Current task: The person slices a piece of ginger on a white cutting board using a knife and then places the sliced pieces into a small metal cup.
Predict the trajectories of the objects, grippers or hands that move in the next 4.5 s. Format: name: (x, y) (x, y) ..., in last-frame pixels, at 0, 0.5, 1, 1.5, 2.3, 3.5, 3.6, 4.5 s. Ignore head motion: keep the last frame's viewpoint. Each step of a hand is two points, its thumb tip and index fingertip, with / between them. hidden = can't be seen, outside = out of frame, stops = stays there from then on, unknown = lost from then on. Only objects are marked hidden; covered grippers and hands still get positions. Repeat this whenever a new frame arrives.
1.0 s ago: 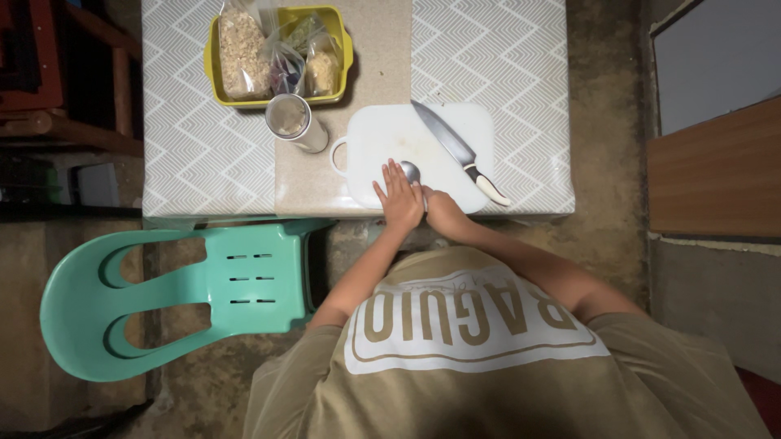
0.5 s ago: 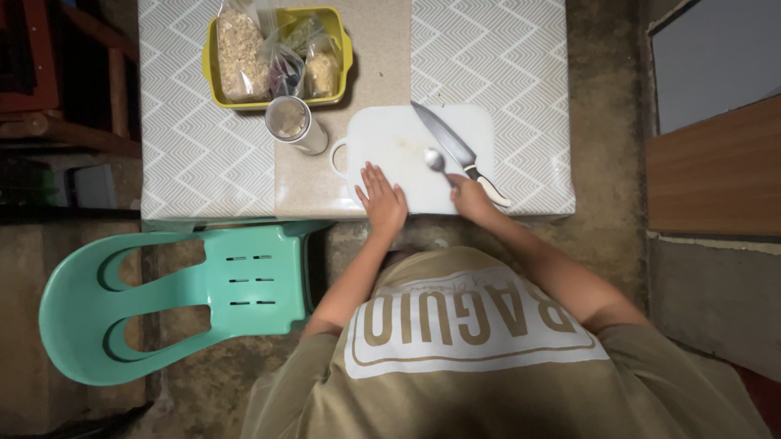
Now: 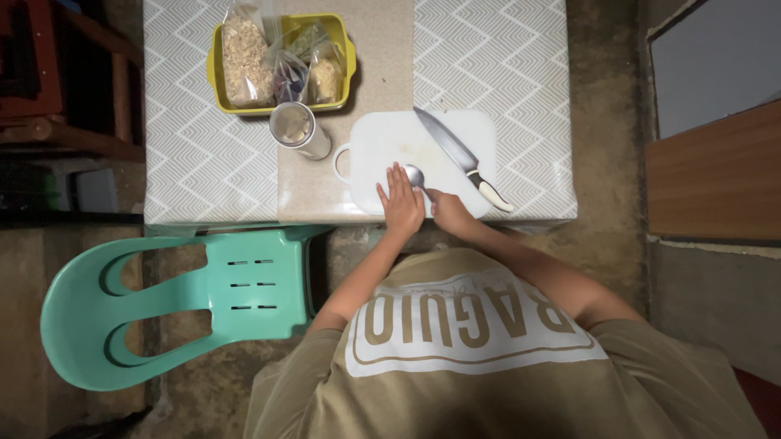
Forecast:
metal spoon: (419, 183) (410, 159) (326, 132) (329, 135) (306, 133) (302, 124) (305, 126) (548, 201)
tall metal cup: (299, 130) (299, 130) (299, 130) (299, 130) (299, 130) (273, 126) (274, 127) (552, 206)
kitchen knife with white and black handle: (465, 160) (465, 160) (465, 160) (465, 160) (463, 158) (413, 158) stops
left hand: (417, 190)/(400, 169) (375, 164)/(374, 163) (364, 169)/(365, 162) (360, 173)/(361, 166) (356, 170)/(348, 146) (309, 139)/(267, 115) (311, 142)/(271, 117) (554, 230)/(533, 177)
right hand: (436, 206)/(425, 190) (426, 185)/(418, 171) (351, 144)/(335, 119) (328, 135)/(320, 125) (477, 203)/(474, 173) (304, 158)/(307, 118) (309, 162)/(312, 122) (518, 225)/(545, 199)

